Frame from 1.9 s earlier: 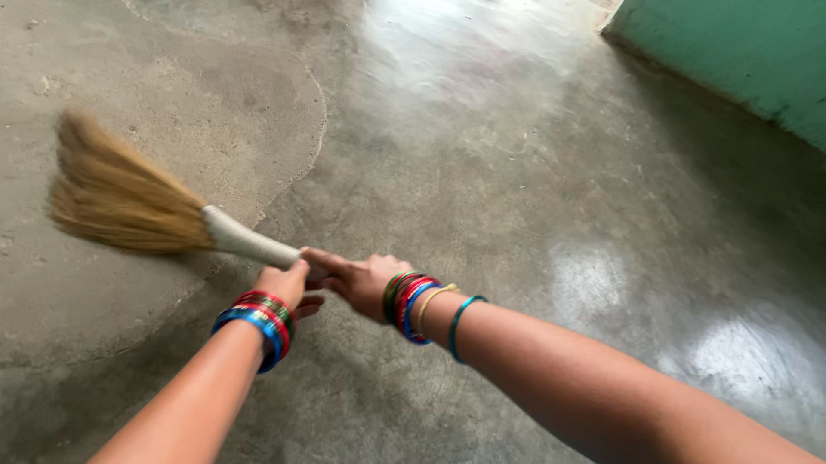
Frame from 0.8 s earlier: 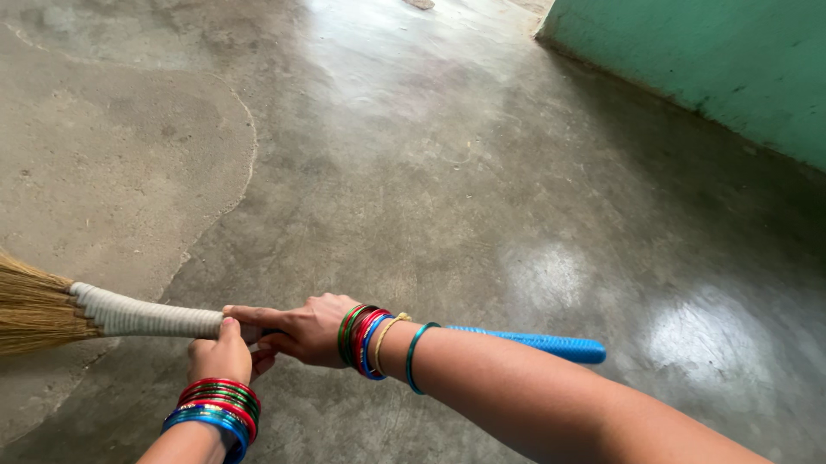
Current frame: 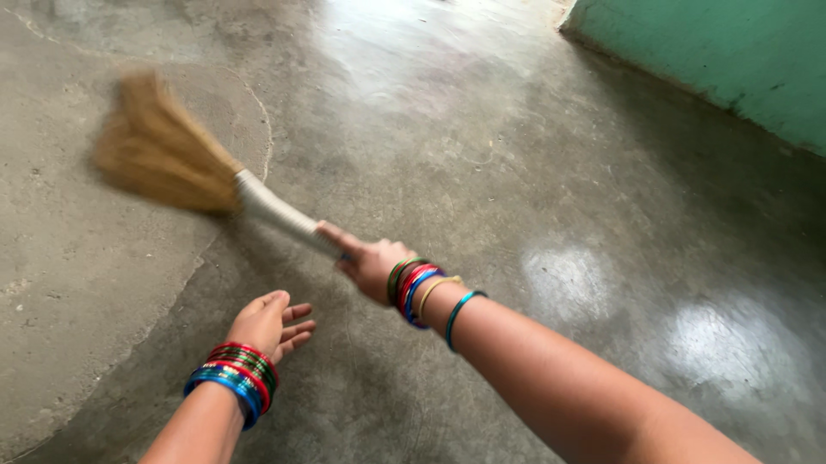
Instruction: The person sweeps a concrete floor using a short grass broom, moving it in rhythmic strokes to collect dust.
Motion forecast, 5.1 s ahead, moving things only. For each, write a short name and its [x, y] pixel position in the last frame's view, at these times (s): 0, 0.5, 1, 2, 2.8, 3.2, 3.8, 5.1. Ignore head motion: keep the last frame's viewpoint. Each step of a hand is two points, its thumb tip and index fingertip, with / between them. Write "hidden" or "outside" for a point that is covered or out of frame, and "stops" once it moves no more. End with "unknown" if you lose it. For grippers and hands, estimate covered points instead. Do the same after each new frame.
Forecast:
grass broom with blue handle: [275, 211] [204, 217] [64, 309] [84, 299] [218, 183] [278, 201] [266, 210] [368, 253]
left hand: [281, 291]/[287, 293] [249, 259]/[273, 274] [129, 302]/[164, 326] [159, 298]/[189, 302] [285, 245]/[280, 241] [304, 250]/[292, 242] [333, 228]/[319, 241] [382, 292]/[360, 284]
right hand: [338, 265]/[323, 223] [283, 286]/[265, 233] [141, 352]/[125, 307] [174, 331]/[151, 296] [302, 267]/[285, 216] [348, 249]/[330, 216] [347, 277]/[328, 229] [434, 297]/[415, 257]

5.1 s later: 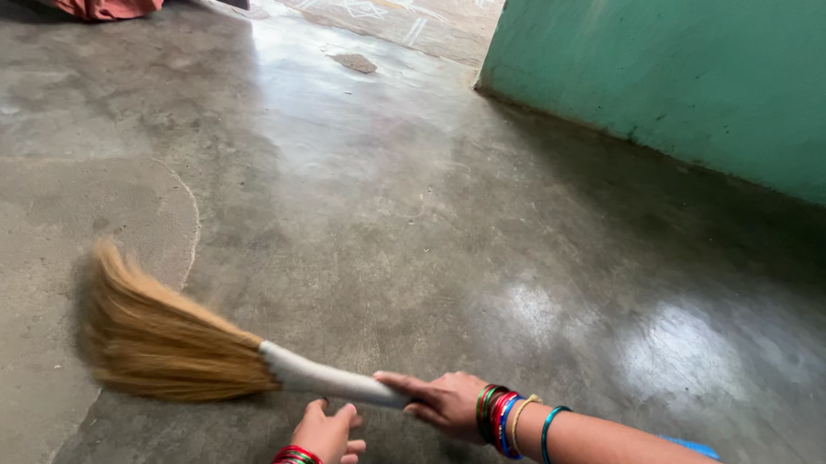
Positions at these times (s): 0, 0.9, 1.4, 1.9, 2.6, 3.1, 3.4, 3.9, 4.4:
grass broom with blue handle: [325, 379] [226, 396] [203, 388] [222, 378] [261, 318] [130, 418] [219, 322] [135, 404] [143, 384]
left hand: [349, 407]/[322, 402] [275, 397]/[265, 414] [269, 394]/[237, 398] [293, 398]/[224, 394] [280, 390]/[260, 383] [200, 418]/[230, 421] [240, 411]/[251, 400] [215, 398]/[222, 419] [221, 416]/[232, 416]
right hand: [408, 412]/[378, 369] [335, 432]/[303, 386] [306, 443]/[278, 384] [318, 412]/[287, 371] [324, 374]/[304, 325] [253, 456]/[222, 410] [305, 364]/[282, 325] [261, 456]/[232, 394] [243, 413]/[219, 368]

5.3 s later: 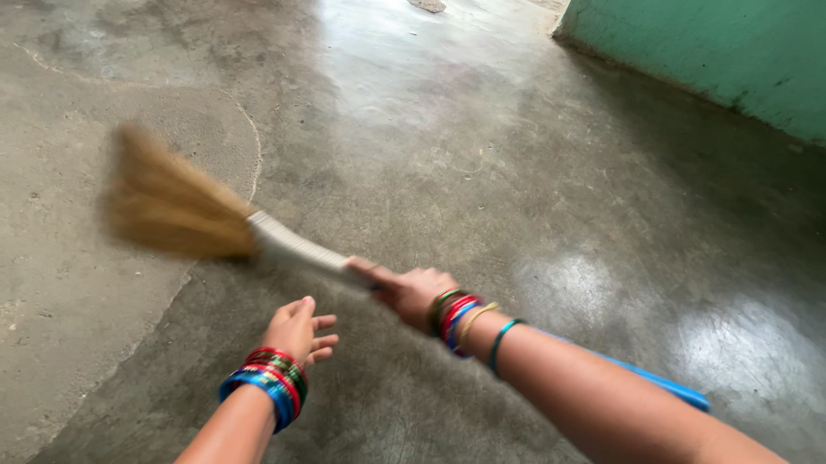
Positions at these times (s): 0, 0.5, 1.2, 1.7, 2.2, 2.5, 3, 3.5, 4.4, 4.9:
grass broom with blue handle: [297, 249] [358, 296] [337, 302] [407, 198] [329, 255] [360, 195] [328, 254] [285, 241] [214, 355] [255, 370]
left hand: [308, 297]/[310, 301] [340, 299]/[343, 306] [345, 313]/[332, 327] [338, 310]/[314, 302] [331, 303]/[294, 297] [327, 281]/[305, 275] [330, 299]/[295, 286] [317, 280]/[290, 285] [273, 377]/[308, 345] [308, 401]/[339, 383]
right hand: [374, 295]/[353, 258] [450, 341]/[420, 298] [428, 343]/[399, 303] [450, 258]/[443, 216] [406, 296]/[384, 257] [414, 251]/[403, 208] [409, 293]/[385, 255] [369, 300]/[352, 252] [312, 379]/[281, 343] [341, 429]/[307, 372]

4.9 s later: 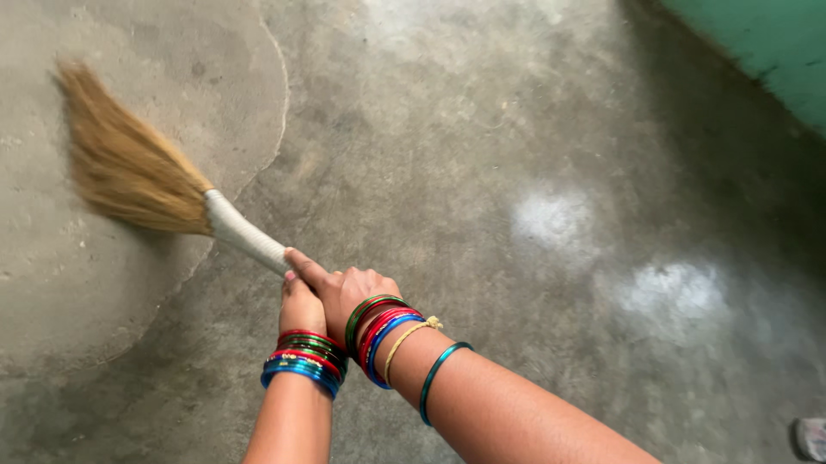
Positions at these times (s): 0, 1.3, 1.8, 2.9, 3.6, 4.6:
grass broom with blue handle: [243, 235] [392, 267] [471, 294] [441, 331] [438, 215] [367, 250]
left hand: [287, 276]/[319, 269] [413, 335]/[414, 321] [485, 353]/[471, 334] [486, 366]/[497, 367] [451, 300]/[454, 295] [404, 304]/[384, 295]
right hand: [310, 303]/[289, 248] [448, 369]/[433, 308] [526, 363]/[497, 316] [532, 407]/[498, 372] [490, 308]/[466, 252] [429, 333]/[406, 270]

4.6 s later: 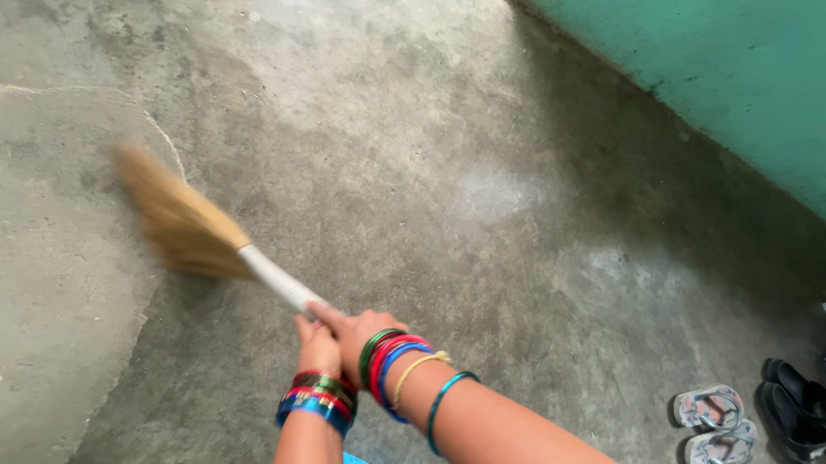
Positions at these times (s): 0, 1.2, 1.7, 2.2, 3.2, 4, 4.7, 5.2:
grass broom with blue handle: [276, 278] [365, 211] [341, 248] [395, 224] [408, 317] [197, 256] [329, 140] [183, 269]
left hand: [332, 321]/[314, 312] [367, 267]/[370, 258] [327, 298]/[341, 296] [352, 280]/[361, 272] [362, 339]/[369, 338] [270, 313]/[287, 324] [323, 250]/[331, 242] [241, 288]/[247, 303]
right hand: [337, 361]/[309, 299] [371, 288]/[379, 249] [325, 308]/[349, 275] [356, 283]/[395, 257] [353, 318]/[390, 305] [268, 344]/[253, 277] [388, 205]/[364, 163] [256, 294]/[243, 264]

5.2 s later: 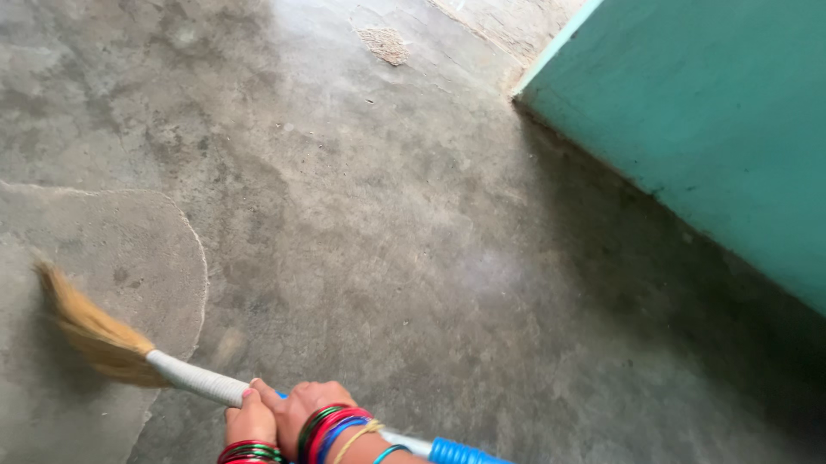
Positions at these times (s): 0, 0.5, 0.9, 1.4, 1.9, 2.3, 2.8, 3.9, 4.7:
grass broom with blue handle: [196, 379] [277, 269] [230, 253] [339, 347] [395, 326] [392, 361] [469, 385] [369, 320] [191, 308]
left hand: [248, 388]/[251, 401] [318, 289]/[319, 303] [267, 302]/[267, 299] [376, 378]/[389, 385] [410, 358]/[422, 367] [420, 395]/[412, 383] [460, 428]/[451, 406] [345, 357]/[350, 354] [235, 345]/[256, 346]
right hand: [271, 420]/[259, 382] [329, 320]/[322, 286] [274, 334]/[275, 270] [406, 416]/[381, 364] [465, 412]/[441, 354] [449, 430]/[437, 383] outside/[486, 428] [334, 353]/[363, 344] [247, 348]/[231, 317]

